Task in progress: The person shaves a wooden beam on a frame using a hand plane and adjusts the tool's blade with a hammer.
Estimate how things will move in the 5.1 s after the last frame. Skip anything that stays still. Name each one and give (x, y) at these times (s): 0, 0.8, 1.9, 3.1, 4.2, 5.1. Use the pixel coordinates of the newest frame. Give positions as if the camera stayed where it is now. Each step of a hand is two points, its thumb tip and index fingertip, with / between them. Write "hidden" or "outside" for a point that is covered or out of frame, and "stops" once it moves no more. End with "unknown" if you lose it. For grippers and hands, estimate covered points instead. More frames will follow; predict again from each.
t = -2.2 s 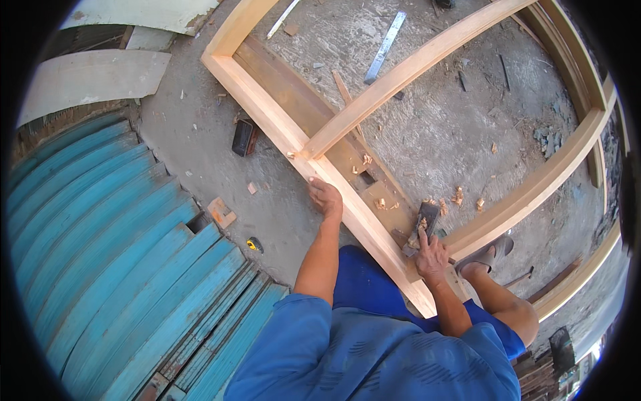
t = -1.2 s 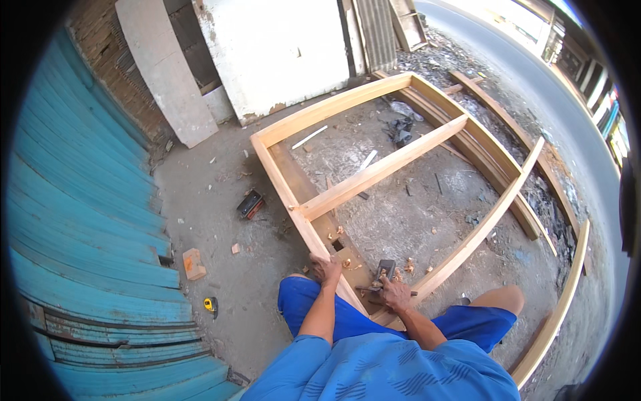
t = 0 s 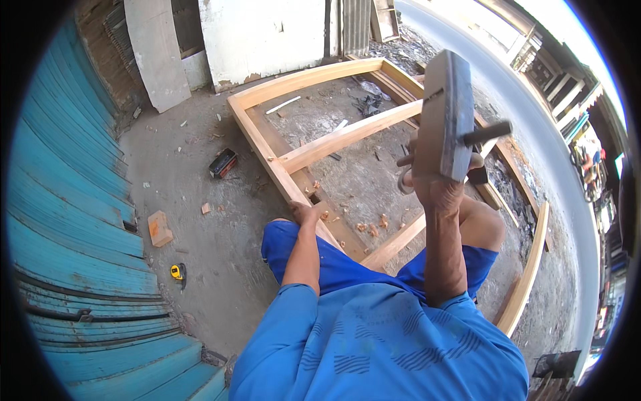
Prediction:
dark wooden hand plane: (445, 120) (374, 152) (269, 160) (265, 148) (292, 193) (264, 156)
left hand: (319, 209)/(290, 202) (324, 239)/(295, 226) (270, 146)/(256, 142) (269, 134)/(264, 130) (291, 171)/(287, 166) (266, 141)/(261, 141)
right hand: (472, 159)/(430, 124) (387, 160)/(377, 148) (273, 176)/(276, 150) (266, 157)/(270, 137) (298, 195)/(293, 176) (273, 166)/(273, 150)

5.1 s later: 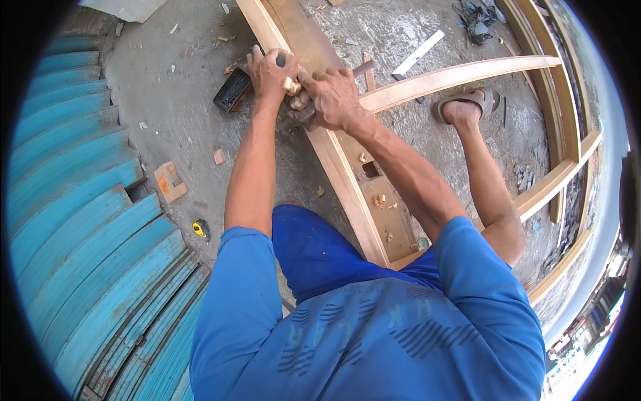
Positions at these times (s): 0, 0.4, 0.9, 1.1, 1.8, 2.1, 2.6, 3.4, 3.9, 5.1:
dark wooden hand plane: (294, 93) (356, 220) (365, 232) (370, 228) (336, 169) (292, 65) (300, 66) (424, 200) (430, 229) (414, 213)
left hand: (299, 61)/(289, 56) (354, 178)/(349, 165) (362, 192)/(355, 179) (371, 188)/(366, 175) (331, 129)/(323, 112) (291, 35)/(280, 26) (279, 17)/(255, 11) (319, 129)/(302, 127) (319, 173)/(312, 175) (326, 158)/(315, 160)
right hand: (309, 121)/(310, 89) (361, 230)/(360, 196) (372, 246)/(372, 213) (378, 238)/(375, 207) (339, 188)/(339, 150) (295, 88)/(301, 61) (293, 87)/(306, 44) (436, 203)/(422, 202) (440, 238)/(440, 218) (418, 207)/(413, 212)

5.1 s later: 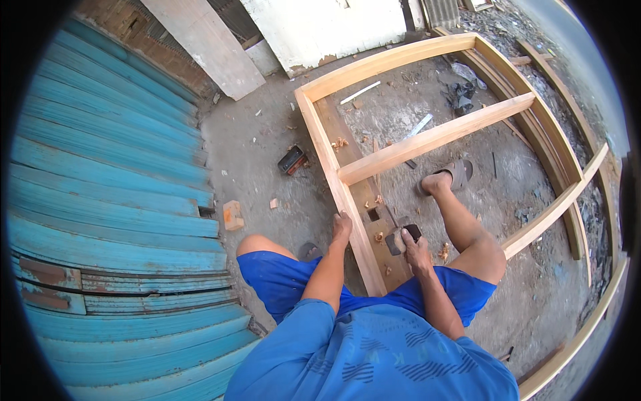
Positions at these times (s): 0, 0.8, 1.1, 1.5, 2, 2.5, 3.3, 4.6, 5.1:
dark wooden hand plane: (401, 239) (396, 241) (388, 231) (374, 218) (386, 223) (390, 199) (374, 158) (340, 188) (333, 184)
small black rectangular tray: (291, 160) (294, 156) (295, 164) (296, 157) (287, 170) (278, 166) stops
left hand: (343, 210)/(338, 216) (291, 170)/(291, 166) (306, 184)/(306, 182) (295, 161)/(292, 157) (286, 182)/(286, 180) (337, 182)/(346, 158) (397, 138)/(403, 134) (366, 168)/(370, 164) (358, 168)/(361, 163)
right hand: (403, 232)/(401, 239) (398, 232)/(399, 236) (390, 220)/(391, 227) (376, 209)/(377, 216) (387, 217)/(387, 226) (392, 194)/(394, 199) (374, 172)/(393, 147) (337, 206)/(357, 179) (332, 202)/(350, 178)

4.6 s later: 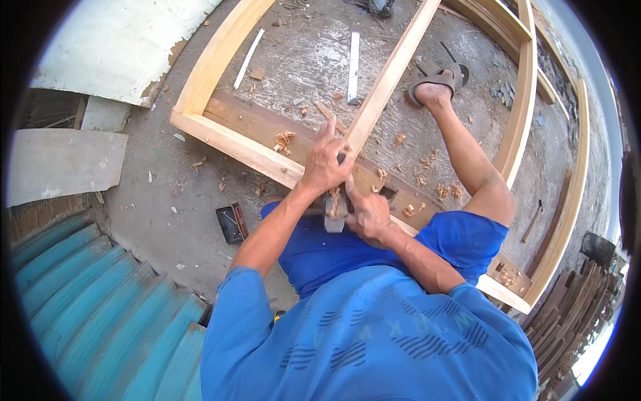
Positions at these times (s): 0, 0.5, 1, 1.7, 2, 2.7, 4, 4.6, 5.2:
dark wooden hand plane: (337, 198) (326, 201) (332, 210) (337, 146) (331, 181) (269, 158) (333, 197) (453, 142) (360, 155)
left hand: (348, 154)/(347, 144) (338, 159)/(336, 150) (347, 168)/(343, 160) (351, 104)/(345, 95) (319, 138)/(304, 117) (256, 117)/(234, 102) (356, 155)/(357, 142) (337, 143)/(328, 109) (316, 130)/(307, 121)
right hand: (348, 219)/(348, 173) (340, 221)/(338, 178) (343, 230)/(345, 184) (348, 165)/(352, 122) (353, 200)/(335, 148) (278, 180)/(270, 130) (342, 215)/(350, 176) (459, 136)/(452, 137) (366, 189)/(378, 139)

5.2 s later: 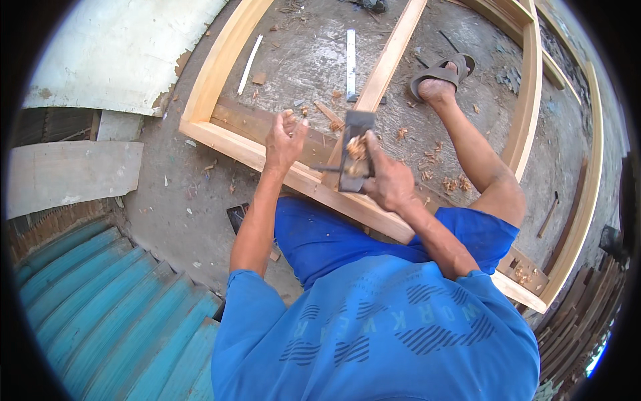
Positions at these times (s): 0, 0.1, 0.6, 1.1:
dark wooden hand plane: (357, 151) (334, 195) (343, 166) (430, 107)
left hand: (311, 129)/(303, 120) (335, 145)/(329, 130) (359, 126)/(358, 108) (341, 78)/(330, 50)
right hand: (365, 184)/(374, 134) (348, 216)/(347, 166) (351, 189)/(356, 142) (430, 109)/(437, 92)

